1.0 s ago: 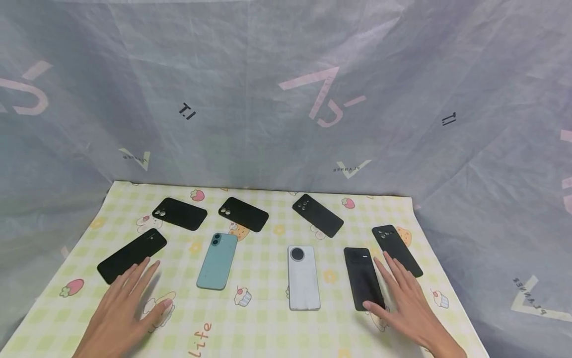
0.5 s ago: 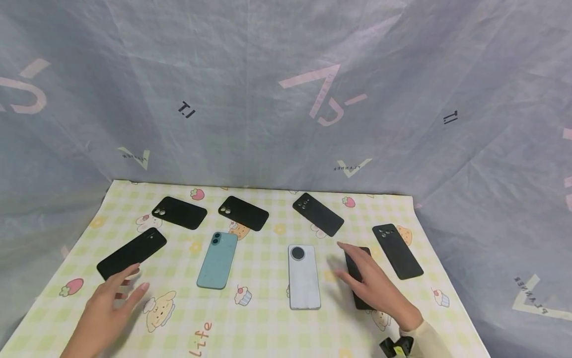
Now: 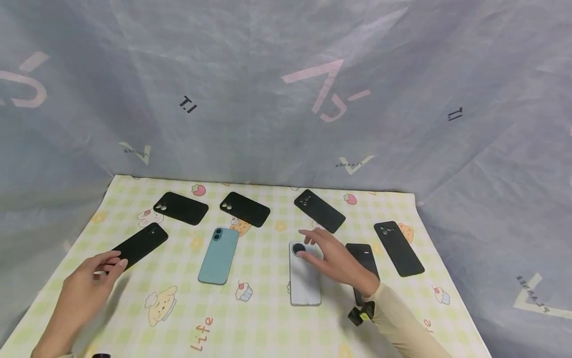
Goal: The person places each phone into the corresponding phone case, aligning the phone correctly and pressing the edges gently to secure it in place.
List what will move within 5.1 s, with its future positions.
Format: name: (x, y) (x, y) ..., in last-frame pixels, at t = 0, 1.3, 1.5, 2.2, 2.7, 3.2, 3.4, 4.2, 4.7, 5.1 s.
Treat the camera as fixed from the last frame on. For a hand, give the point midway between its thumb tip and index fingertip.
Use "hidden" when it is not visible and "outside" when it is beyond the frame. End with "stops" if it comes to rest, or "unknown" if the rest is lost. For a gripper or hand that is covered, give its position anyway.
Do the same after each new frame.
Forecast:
black smartphone: (135, 248) (135, 248) (135, 248) (135, 248) (136, 248) (136, 248) (136, 248) (135, 248) (134, 253) (129, 261)
left hand: (122, 256) (120, 238) (121, 237) (127, 242) (130, 246) (130, 248) (130, 247) (131, 247) (123, 241) (117, 250)
right hand: (299, 244) (214, 223) (205, 218) (197, 212) (196, 217) (195, 218) (195, 217) (191, 209) (194, 209) (195, 211)

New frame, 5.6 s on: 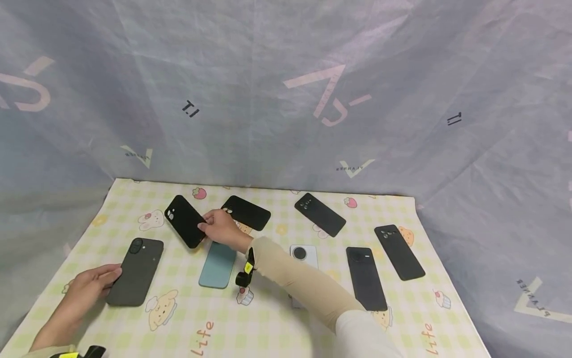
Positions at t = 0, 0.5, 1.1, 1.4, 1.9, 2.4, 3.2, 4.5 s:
black smartphone: (136, 271) (144, 266) (145, 257) (145, 258) (147, 264) (146, 260) hidden hidden
black phone case: (187, 221) (182, 236) (171, 241) (166, 242) (164, 243) (164, 243) (164, 244) (157, 242)
left hand: (121, 266) (127, 262) (135, 249) (140, 245) (143, 245) (143, 245) (149, 242) (146, 246)
right hand: (199, 224) (195, 246) (183, 252) (178, 254) (177, 256) (177, 259) (175, 262) (169, 258)

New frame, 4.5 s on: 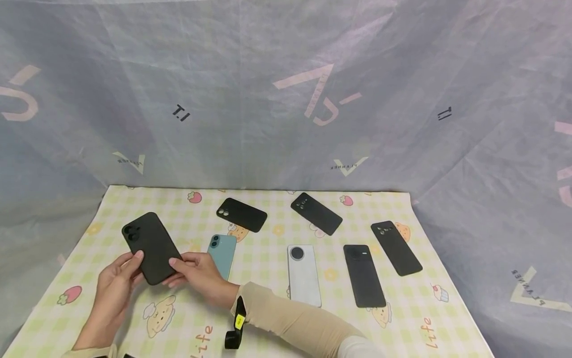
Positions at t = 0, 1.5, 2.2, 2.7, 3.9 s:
black phone case: (152, 248) (144, 280) (144, 279) (144, 276) (144, 265)
left hand: (141, 252) (124, 249) (124, 249) (122, 250) (115, 260)
right hand: (165, 263) (166, 287) (165, 286) (168, 282) (167, 275)

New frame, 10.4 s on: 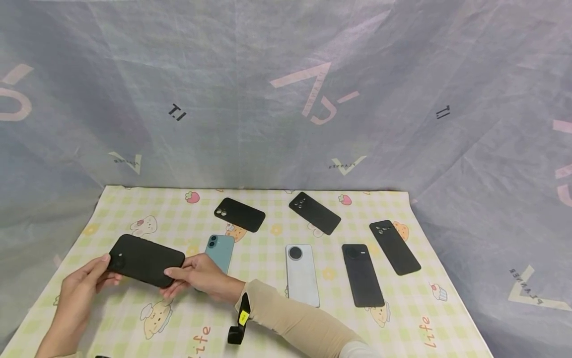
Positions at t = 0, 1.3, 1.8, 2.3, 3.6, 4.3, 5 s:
black phone case: (147, 261) (150, 255) (159, 250) (156, 248) (155, 247) (151, 255) (148, 261)
left hand: (113, 257) (152, 265) (157, 266) (159, 270) (154, 276) (142, 260) (137, 261)
right hand: (162, 278) (169, 268) (172, 264) (170, 265) (171, 266) (165, 272) (161, 279)

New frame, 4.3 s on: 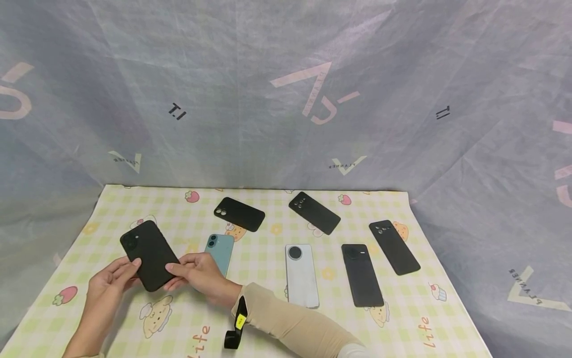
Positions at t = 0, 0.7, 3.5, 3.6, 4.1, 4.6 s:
black phone case: (150, 255) (147, 260) hidden (124, 269) stops
right hand: (164, 272) (160, 278) (257, 212) (257, 211) (257, 208) (252, 205)

